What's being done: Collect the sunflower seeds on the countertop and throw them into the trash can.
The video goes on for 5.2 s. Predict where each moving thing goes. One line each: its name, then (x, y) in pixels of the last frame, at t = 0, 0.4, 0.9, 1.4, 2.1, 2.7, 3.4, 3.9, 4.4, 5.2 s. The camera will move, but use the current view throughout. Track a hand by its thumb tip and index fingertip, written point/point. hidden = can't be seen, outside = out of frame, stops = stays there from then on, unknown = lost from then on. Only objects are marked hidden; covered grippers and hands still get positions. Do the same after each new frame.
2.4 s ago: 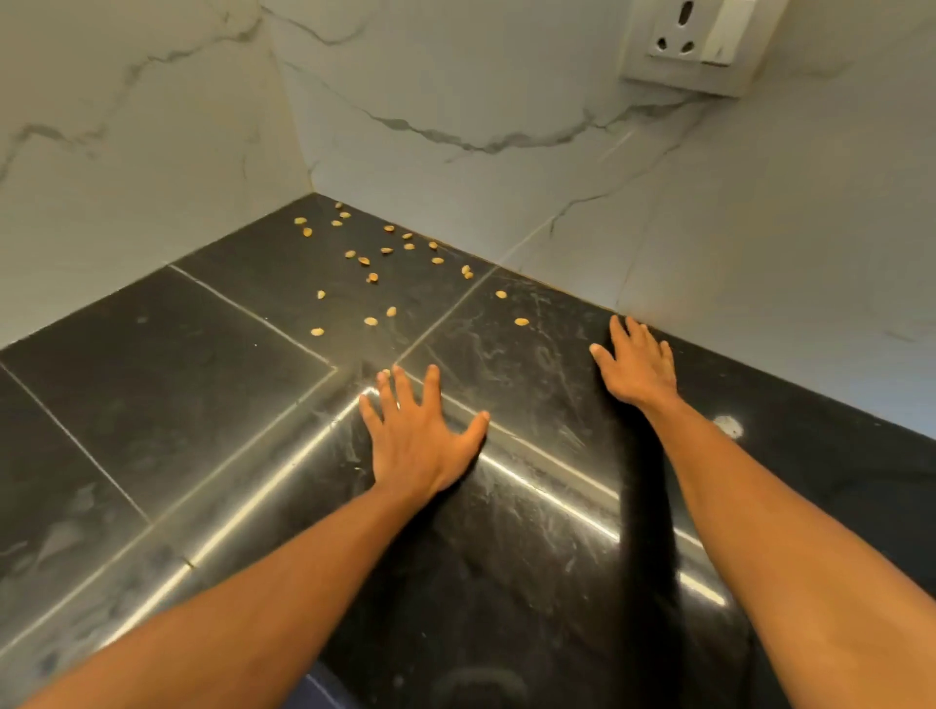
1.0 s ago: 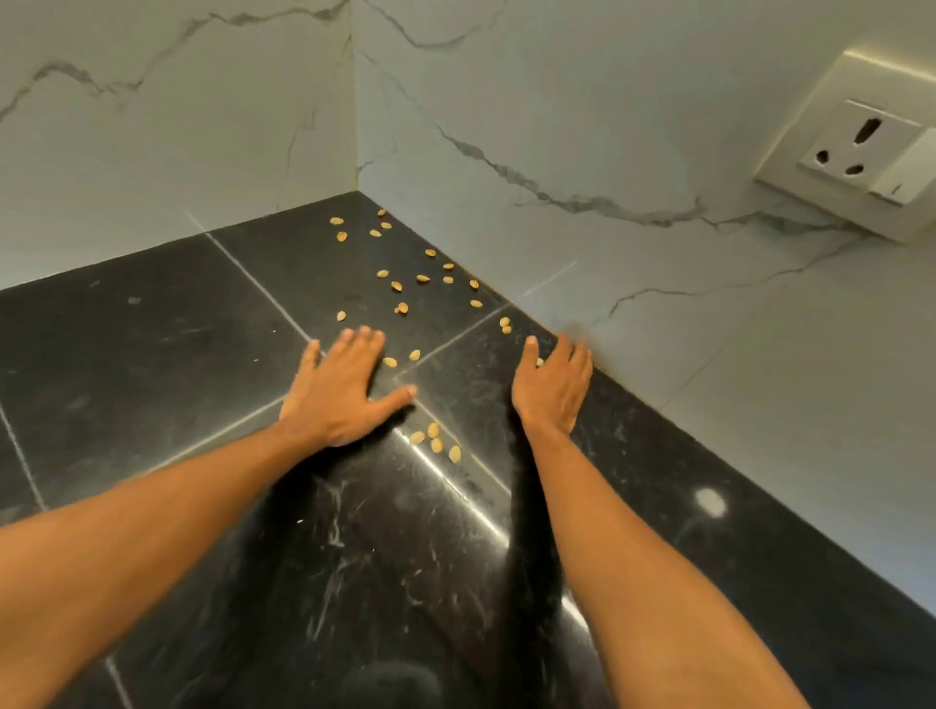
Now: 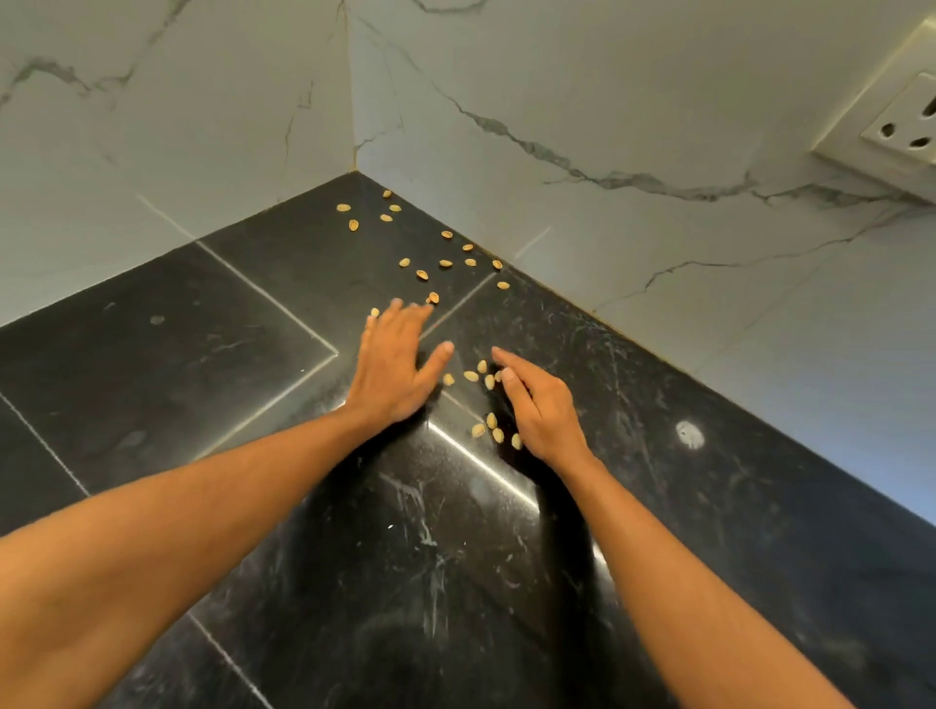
bunch of pale seeds: (465, 344) (480, 384) (517, 428) (513, 439) (491, 422) (491, 422) (491, 422) (491, 422) (491, 422) (457, 479)
left hand: (444, 341)/(427, 305) (446, 311)/(416, 269) (533, 424)/(537, 384) (536, 445)/(556, 429) (346, 278)/(312, 261) (339, 264)/(312, 242) (349, 272)/(314, 242) (349, 275)/(315, 246) (357, 278)/(330, 254) (443, 447)/(442, 415)
right hand: (509, 371)/(497, 354) (532, 357)/(519, 348) (564, 351)/(546, 338) (594, 349)/(571, 338) (500, 325)/(505, 296) (381, 254)/(409, 208) (331, 219)/(344, 180) (356, 232)/(353, 230) (453, 330)/(446, 320) (452, 481)/(452, 441)

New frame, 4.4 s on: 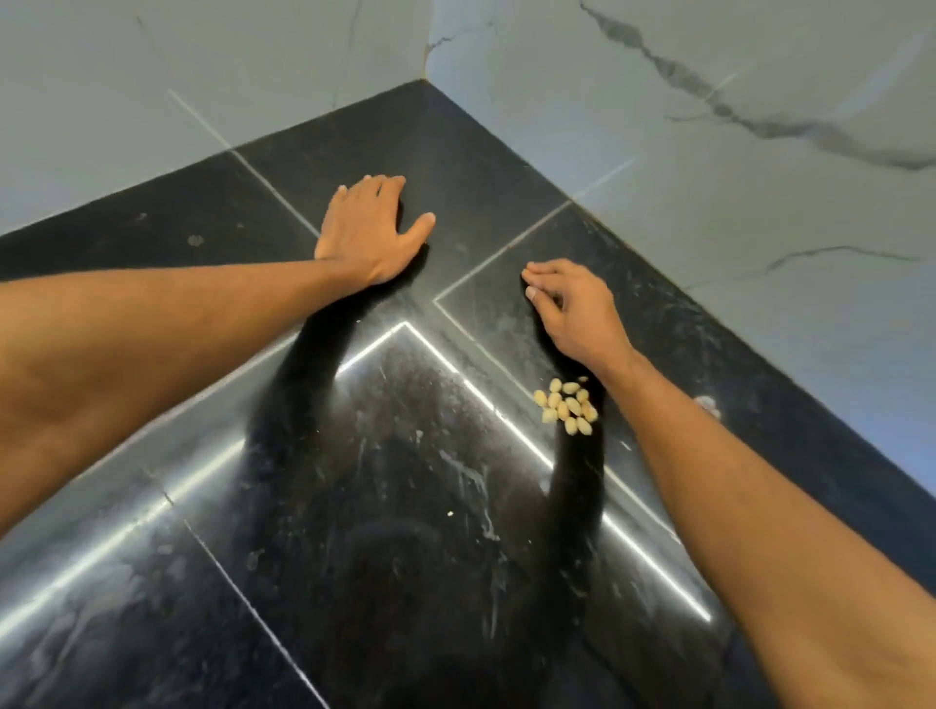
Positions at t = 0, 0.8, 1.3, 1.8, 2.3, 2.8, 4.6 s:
bunch of pale seeds: (566, 406) (525, 468) (547, 488) (536, 492) (541, 522) (534, 495) (633, 621)
left hand: (427, 217)/(395, 182) (520, 435)/(516, 394) (552, 514)/(575, 445) (509, 491)/(522, 472) (517, 514)/(493, 478) (509, 500)/(486, 501) (631, 617)/(601, 616)
right hand: (531, 293)/(522, 278) (526, 475)/(531, 430) (589, 491)/(589, 455) (546, 515)/(538, 499) (525, 554)/(570, 527) (547, 530)/(561, 572) (657, 576)/(646, 628)

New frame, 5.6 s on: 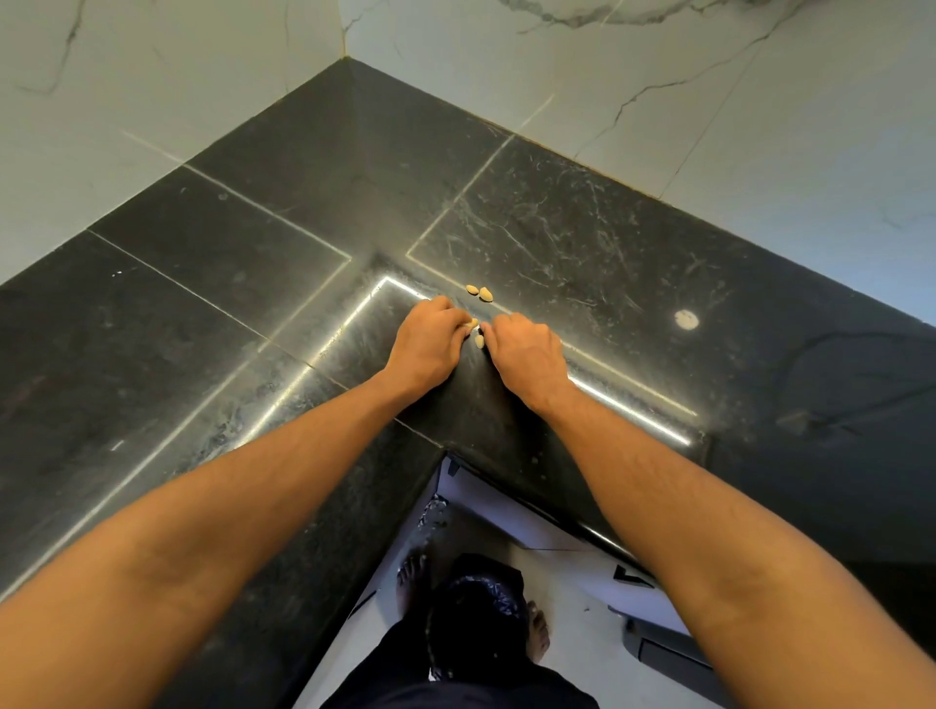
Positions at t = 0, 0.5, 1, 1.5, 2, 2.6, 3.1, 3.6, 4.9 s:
bunch of pale seeds: (480, 330) (537, 328) (543, 328) (468, 327) (476, 324) (479, 325) (496, 330) (544, 339) (517, 327)
left hand: (465, 323)/(466, 330) (498, 310)/(496, 305) (490, 325)/(489, 312) (452, 335)/(451, 327) (451, 329)/(451, 338) (442, 330)/(438, 338) (458, 334)/(453, 337) (478, 311)/(470, 328) (431, 330)/(425, 340)
right hand: (488, 320)/(502, 338) (544, 293)/(548, 325) (543, 294)/(548, 327) (473, 323)/(497, 345) (483, 327)/(490, 335) (482, 338)/(492, 347) (512, 332)/(524, 342) (534, 301)/(545, 327) (516, 317)/(530, 337)

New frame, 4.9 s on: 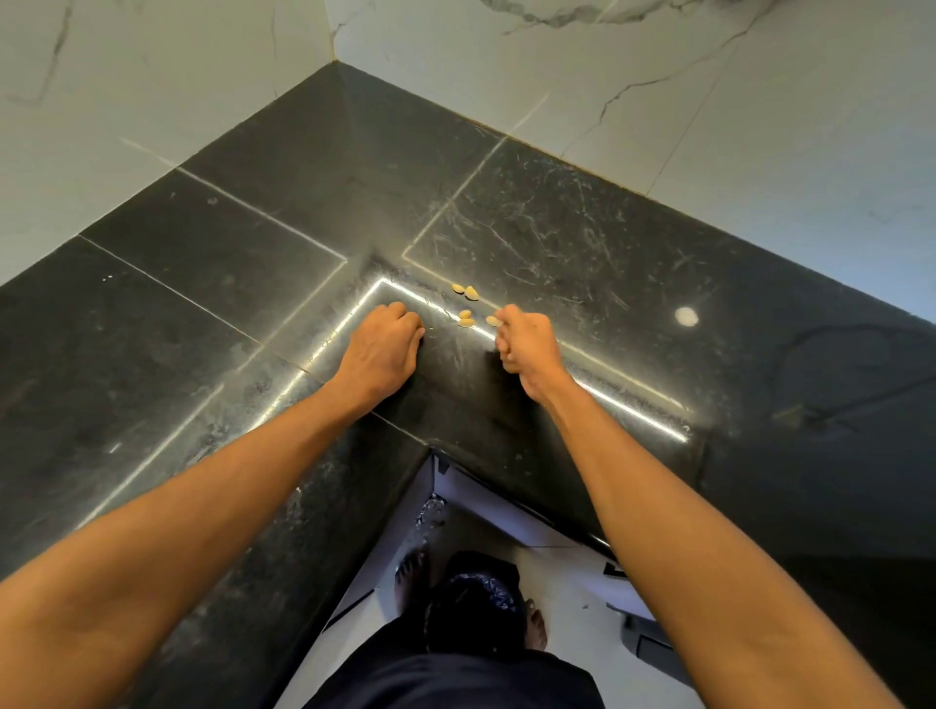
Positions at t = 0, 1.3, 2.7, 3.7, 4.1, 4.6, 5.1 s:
bunch of pale seeds: (500, 325) (474, 340) (487, 321) (538, 330) (499, 329) (515, 320) (488, 314)
left hand: (416, 329)/(411, 339) (415, 399)/(411, 395) (470, 329)/(467, 306) (471, 327)/(465, 330) (486, 321)/(493, 321) (469, 340)/(454, 313) (470, 327)/(464, 335)
right hand: (500, 315)/(513, 334) (465, 338)/(492, 375) (486, 323)/(504, 353) (532, 294)/(528, 318) (502, 298)/(492, 322) (523, 283)/(524, 320) (496, 306)/(513, 345)

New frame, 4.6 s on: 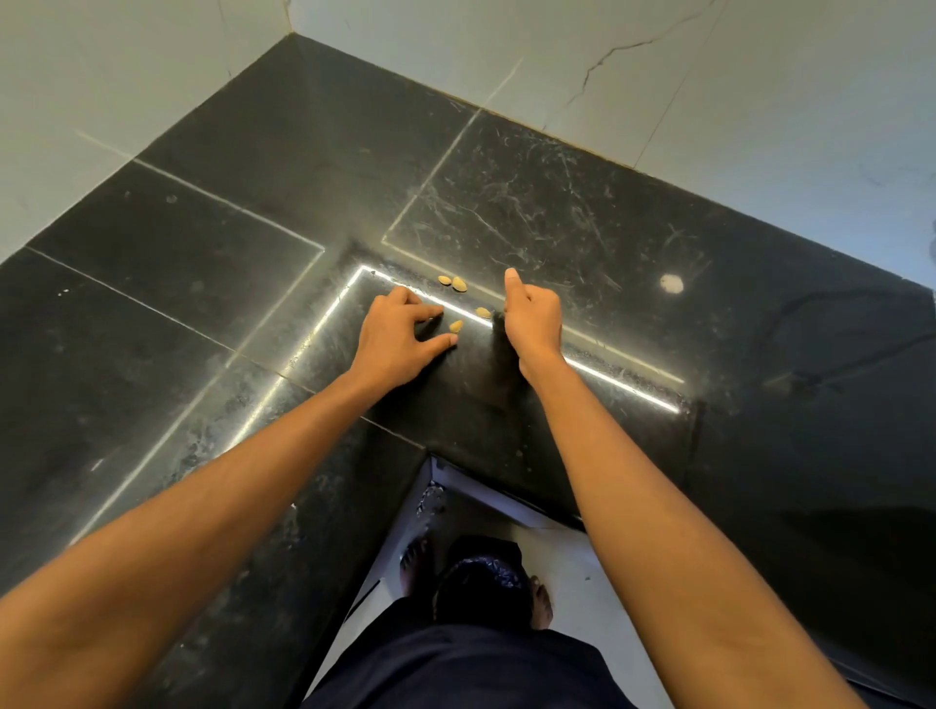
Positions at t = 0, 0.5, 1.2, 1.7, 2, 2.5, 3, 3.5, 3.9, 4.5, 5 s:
bunch of pale seeds: (506, 311) (477, 307) (527, 317) (520, 316) (516, 315) (509, 314) (543, 331) (561, 332) (559, 335) (555, 340) hidden
left hand: (460, 335)/(441, 307) (460, 321)/(454, 330) (487, 293)/(489, 278) (460, 293)/(460, 292) (448, 298)/(447, 302) (478, 276)/(489, 271) (549, 304)/(558, 299) (496, 326)/(493, 321) (504, 315)/(494, 320) (560, 340)/(558, 350) (563, 405)/(560, 400)
right hand: (511, 271)/(515, 311) (486, 298)/(505, 337) (524, 278)/(528, 309) (466, 301)/(497, 327) (494, 306)/(506, 328) (515, 283)/(516, 315) (550, 293)/(534, 303) (556, 305)/(570, 349) (548, 314)/(561, 355) (564, 318)/(554, 353) (542, 354)/(563, 393)

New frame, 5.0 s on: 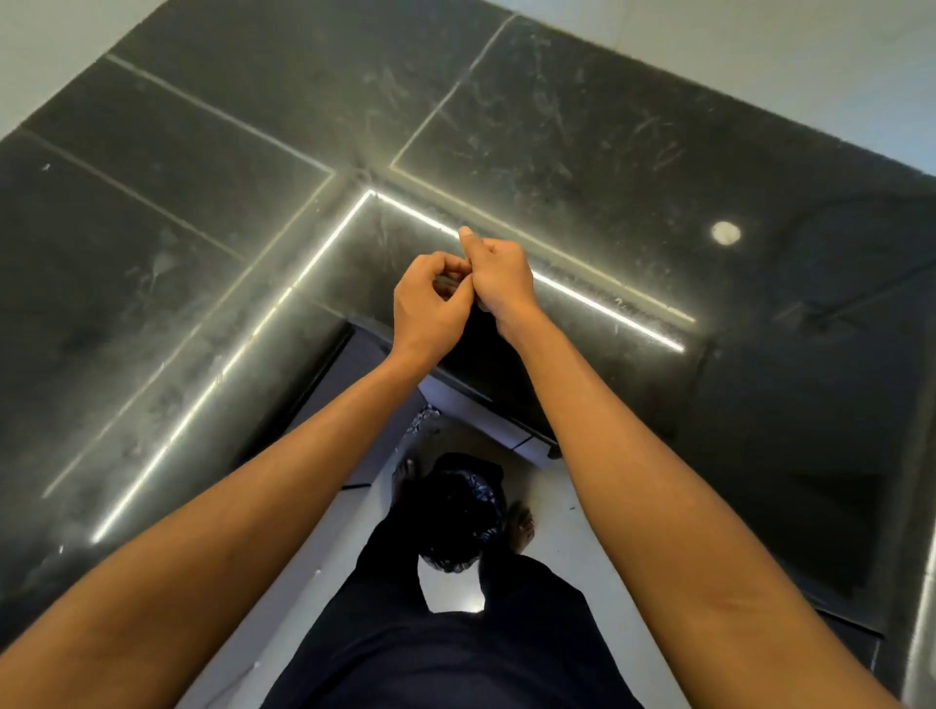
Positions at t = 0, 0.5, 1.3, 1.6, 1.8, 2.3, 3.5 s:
left hand: (472, 279)/(471, 276) (406, 442)/(416, 438) (417, 543)/(413, 531) (419, 525)/(404, 505) (417, 530)/(409, 513) (420, 530)/(411, 517) (413, 526)/(399, 515)
right hand: (460, 232)/(475, 269) (400, 395)/(431, 433) (454, 519)/(457, 536) (442, 511)/(440, 513) (471, 496)/(461, 494) (515, 560)/(515, 574) (492, 521)/(488, 516)

